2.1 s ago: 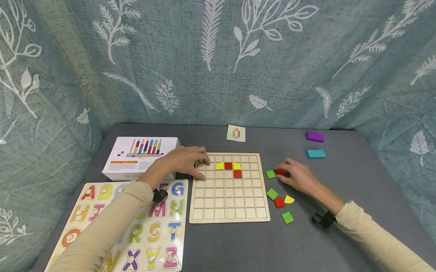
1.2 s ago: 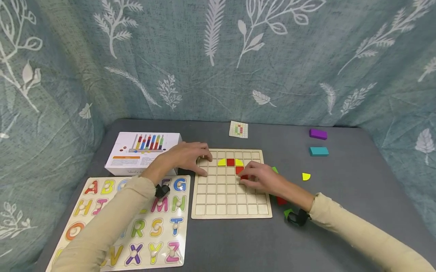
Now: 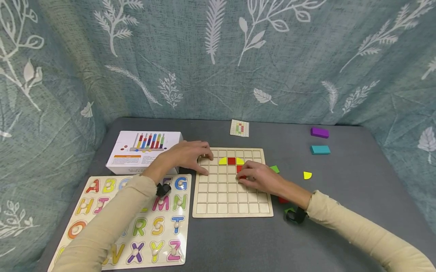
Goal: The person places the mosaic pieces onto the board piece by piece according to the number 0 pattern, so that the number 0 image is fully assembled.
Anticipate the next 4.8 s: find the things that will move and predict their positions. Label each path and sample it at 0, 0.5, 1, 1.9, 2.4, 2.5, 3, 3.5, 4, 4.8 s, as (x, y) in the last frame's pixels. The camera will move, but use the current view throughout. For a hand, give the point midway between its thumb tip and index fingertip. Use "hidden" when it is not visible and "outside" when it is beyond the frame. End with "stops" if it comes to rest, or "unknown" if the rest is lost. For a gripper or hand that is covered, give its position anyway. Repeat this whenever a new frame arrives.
red square mosaic tile: (282, 200) (282, 200) (282, 200) (282, 200) (282, 200) (282, 200) (282, 200) (283, 198) (283, 200) (269, 190)
right hand: (230, 179) (230, 179) (234, 184) (269, 187) (268, 185) (269, 184) (270, 184) (271, 199) (271, 202) (255, 192)

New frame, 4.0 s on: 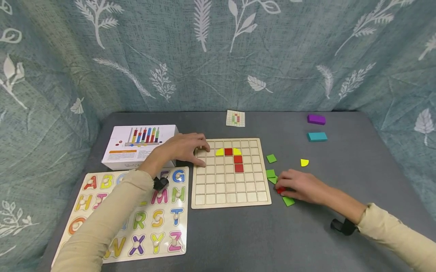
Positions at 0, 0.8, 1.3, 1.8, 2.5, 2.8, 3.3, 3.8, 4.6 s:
red square mosaic tile: (281, 190) (266, 180) (240, 177) stops
right hand: (268, 192) (253, 182) (228, 181) (227, 180) (229, 180) (232, 182) (280, 163) (289, 162) (289, 162)

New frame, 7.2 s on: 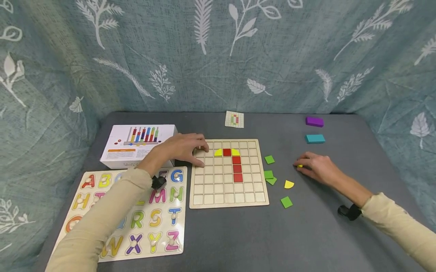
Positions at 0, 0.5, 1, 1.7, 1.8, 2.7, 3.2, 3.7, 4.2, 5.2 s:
yellow quarter-circle mosaic tile: (300, 165) (250, 180) (236, 184) (235, 184) (236, 184) (235, 184) (236, 186) stops
right hand: (284, 167) (243, 186) (226, 191) (226, 189) (227, 189) (226, 189) (230, 192) (261, 177) (259, 177) (254, 174)

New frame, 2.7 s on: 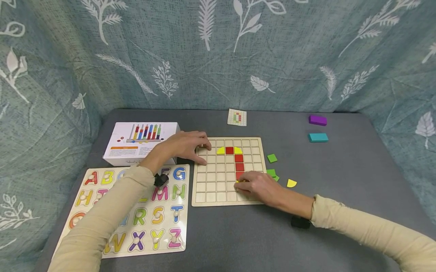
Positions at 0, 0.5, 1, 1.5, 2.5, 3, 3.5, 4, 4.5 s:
green square mosaic tile: (271, 172) (271, 172) (271, 172) (271, 172) (271, 172) (270, 173) (270, 172) (258, 170) (231, 185)
right hand: (228, 187) (232, 190) (264, 175) (262, 175) (257, 172) (257, 173) (257, 173) (245, 173) (221, 187)

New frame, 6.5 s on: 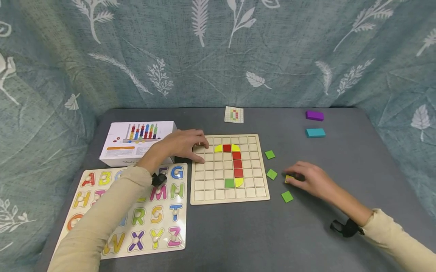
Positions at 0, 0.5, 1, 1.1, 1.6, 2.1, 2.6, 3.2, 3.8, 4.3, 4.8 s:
yellow quarter-circle mosaic tile: (288, 180) (290, 178) (290, 179) (290, 179) (289, 178) (289, 181) (290, 181) (291, 178) (289, 174) (238, 179) (218, 181)
right hand: (274, 176) (278, 179) (276, 178) (276, 178) (275, 178) (274, 181) (275, 180) (276, 179) (274, 175) (225, 182) (205, 183)

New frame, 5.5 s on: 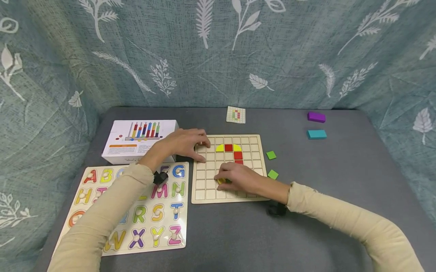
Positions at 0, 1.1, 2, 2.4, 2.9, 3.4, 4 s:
right hand: (209, 184) (278, 177) (277, 191) (276, 193) (274, 194) stops

